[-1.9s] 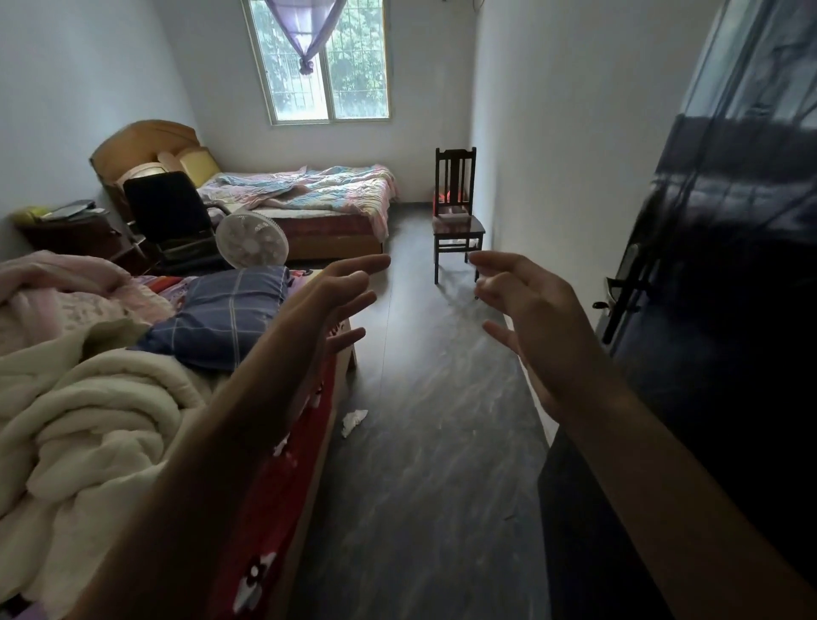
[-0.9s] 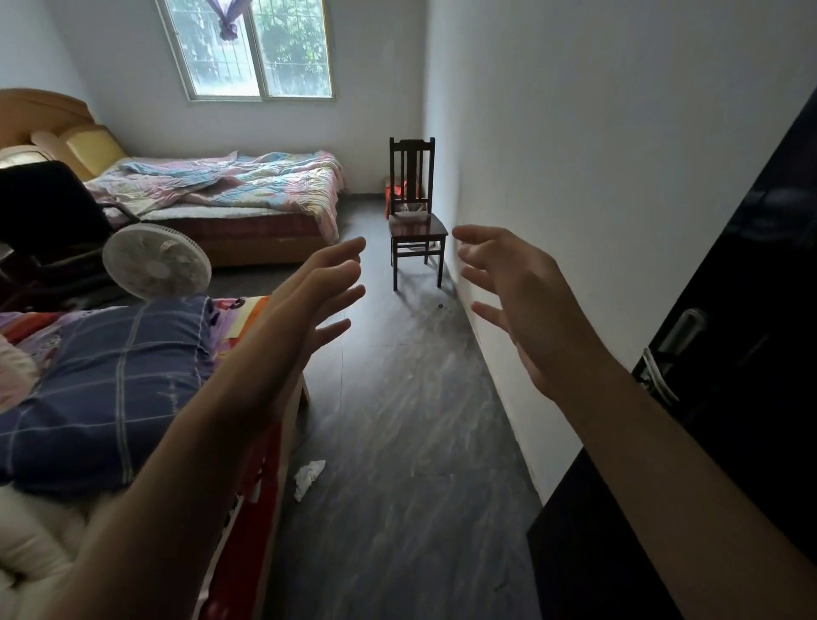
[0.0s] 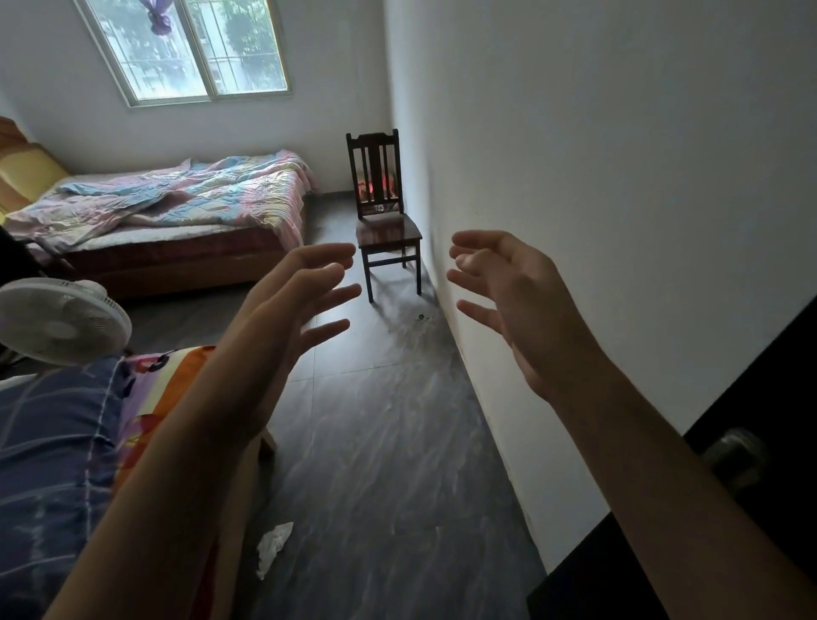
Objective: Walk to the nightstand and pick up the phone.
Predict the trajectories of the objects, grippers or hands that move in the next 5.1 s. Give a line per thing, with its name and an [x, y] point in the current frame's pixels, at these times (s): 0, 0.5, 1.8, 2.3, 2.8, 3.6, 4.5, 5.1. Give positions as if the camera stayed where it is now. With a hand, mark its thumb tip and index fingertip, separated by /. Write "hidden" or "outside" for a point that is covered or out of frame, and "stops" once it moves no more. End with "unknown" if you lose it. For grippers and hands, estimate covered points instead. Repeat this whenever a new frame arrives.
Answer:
left hand: [346, 275]/[363, 247] [293, 180]/[314, 169] [269, 89]/[275, 86] [214, 85]/[222, 85] [160, 83]/[166, 83] [106, 80]/[111, 81] outside outside
right hand: [465, 252]/[451, 235] [366, 180]/[357, 169] [296, 95]/[290, 89] [236, 92]/[229, 90] [183, 86]/[176, 84] [120, 93]/[111, 92] outside outside

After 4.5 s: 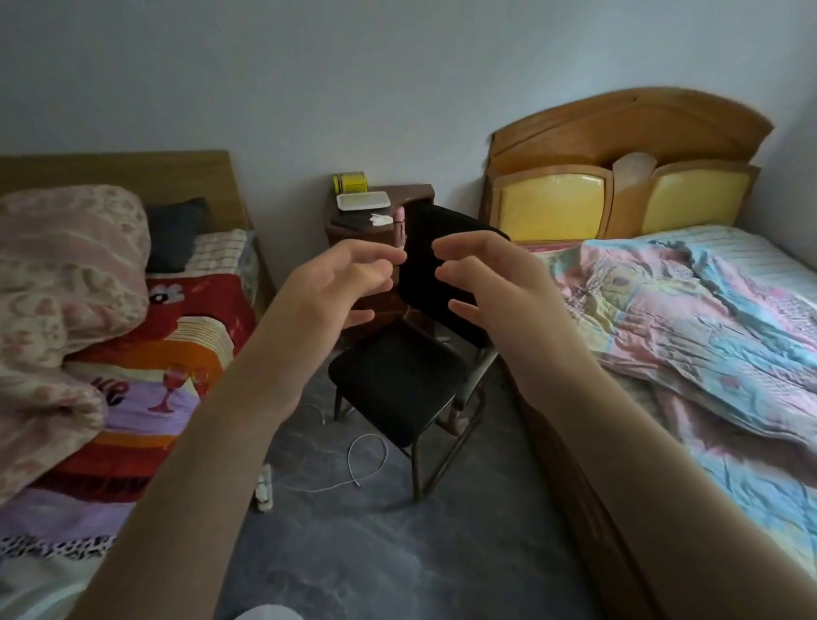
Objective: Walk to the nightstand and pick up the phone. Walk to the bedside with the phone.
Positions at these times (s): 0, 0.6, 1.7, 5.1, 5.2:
blue smartphone: [352, 221] [352, 221] [352, 221] [404, 188] [391, 184]
left hand: [386, 266]/[419, 260] [444, 150]/[461, 149] [335, 135]/[338, 134] unknown
right hand: [445, 263]/[430, 240] [474, 154]/[462, 149] [354, 138]/[351, 131] [413, 174]/[402, 182] [409, 171]/[400, 176]

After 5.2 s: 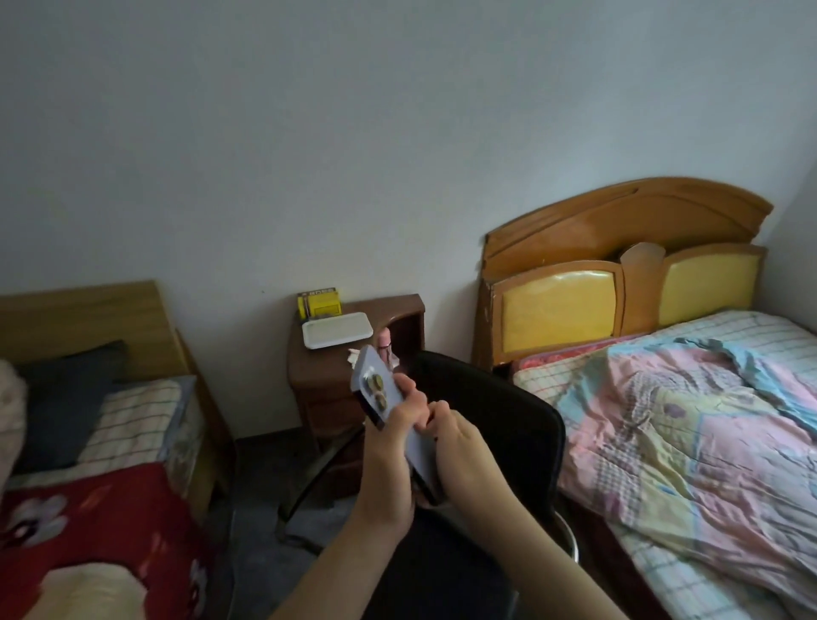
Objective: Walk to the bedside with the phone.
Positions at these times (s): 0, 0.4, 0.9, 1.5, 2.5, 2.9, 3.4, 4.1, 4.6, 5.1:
blue smartphone: [394, 419] [340, 417] [284, 415] outside hidden hidden hidden hidden hidden hidden
left hand: [436, 402]/[427, 390] [322, 360]/[363, 387] [273, 387]/[276, 388] outside unknown
right hand: [429, 407]/[415, 424] [395, 384]/[378, 391] [300, 410]/[284, 427] outside unknown

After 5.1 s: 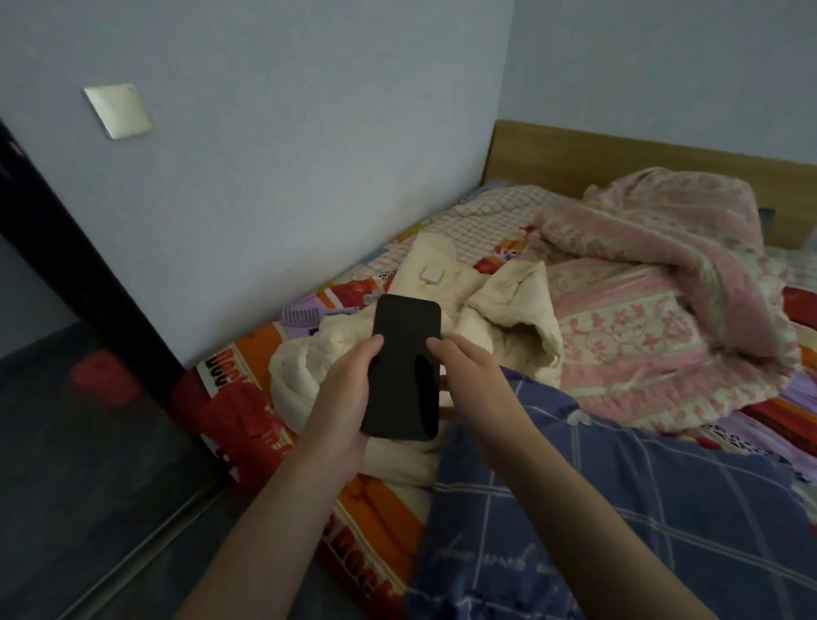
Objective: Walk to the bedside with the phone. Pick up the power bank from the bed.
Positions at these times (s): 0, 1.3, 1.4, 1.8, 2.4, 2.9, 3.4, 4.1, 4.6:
blue smartphone: [403, 367] [375, 230] [388, 225] [424, 227] [445, 251] [453, 229] [406, 243] [230, 605] hidden
white magnetic power bank: [433, 274] [433, 274] [433, 274] [433, 274] [434, 277] [443, 265] [391, 241] [276, 501] hidden
left hand: [381, 331]/[403, 337] [351, 222]/[366, 234] [363, 227]/[371, 233] [401, 252]/[401, 253] [436, 278]/[420, 278] [441, 265]/[448, 273] [386, 243]/[407, 242] [235, 480]/[323, 508] unknown
right hand: [429, 340]/[410, 340] [357, 229]/[383, 228] [370, 223]/[397, 220] [409, 221]/[434, 222] [434, 250]/[451, 245] [438, 227]/[469, 222] [393, 233]/[429, 224] [228, 543]/[318, 545] unknown

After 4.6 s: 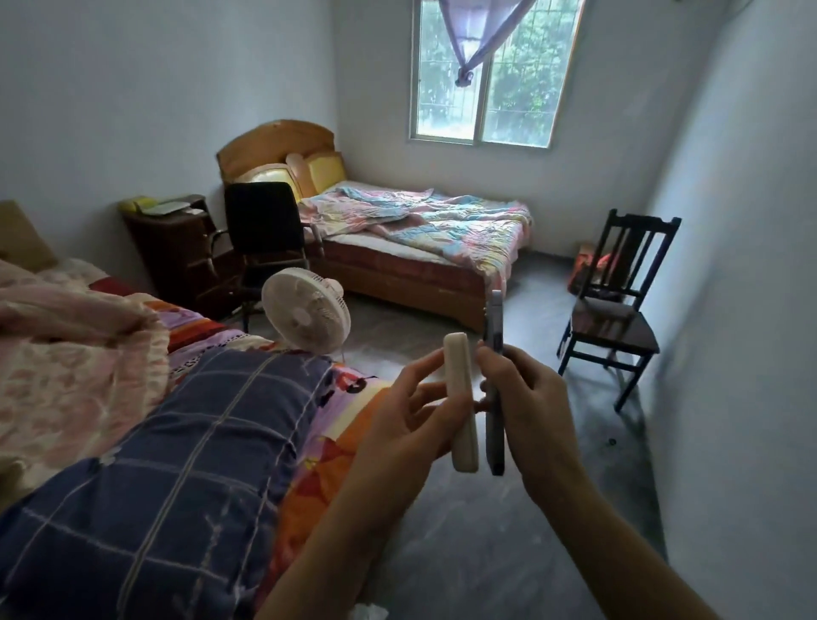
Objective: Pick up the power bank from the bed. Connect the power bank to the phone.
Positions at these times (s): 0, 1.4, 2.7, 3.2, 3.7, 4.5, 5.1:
blue smartphone: [494, 382] [458, 224] [369, 175] [342, 164] [327, 149] [260, 153] [206, 156]
left hand: [472, 400]/[457, 351] [445, 213]/[466, 217] [354, 174]/[367, 175] [329, 160]/[337, 165] [317, 144]/[325, 148] [248, 147]/[260, 153] [191, 150]/[204, 159]
right hand: [483, 355]/[465, 352] [459, 203]/[463, 215] [375, 168]/[373, 163] [348, 157]/[347, 154] [331, 140]/[331, 141] [261, 142]/[263, 146] [217, 151]/[210, 146]

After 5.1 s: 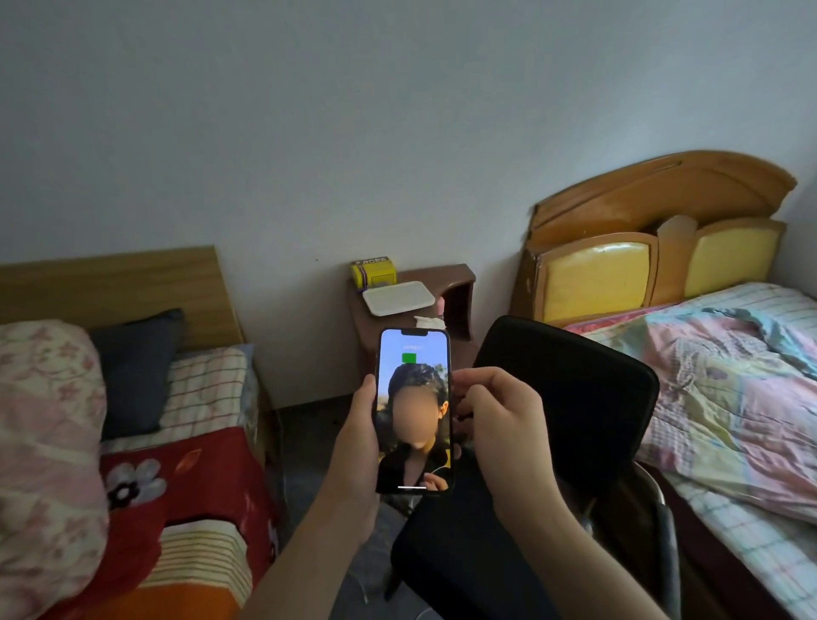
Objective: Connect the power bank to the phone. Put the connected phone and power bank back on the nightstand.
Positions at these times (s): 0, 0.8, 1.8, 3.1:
blue smartphone: [414, 410] [428, 293] [437, 260] [425, 273]
left hand: [371, 374]/[414, 397] [415, 286]/[440, 294] [416, 245]/[426, 252] [393, 258]/[399, 256]
right hand: [468, 396]/[447, 380] [419, 293]/[435, 295] [423, 265]/[444, 262] [423, 281]/[434, 269]

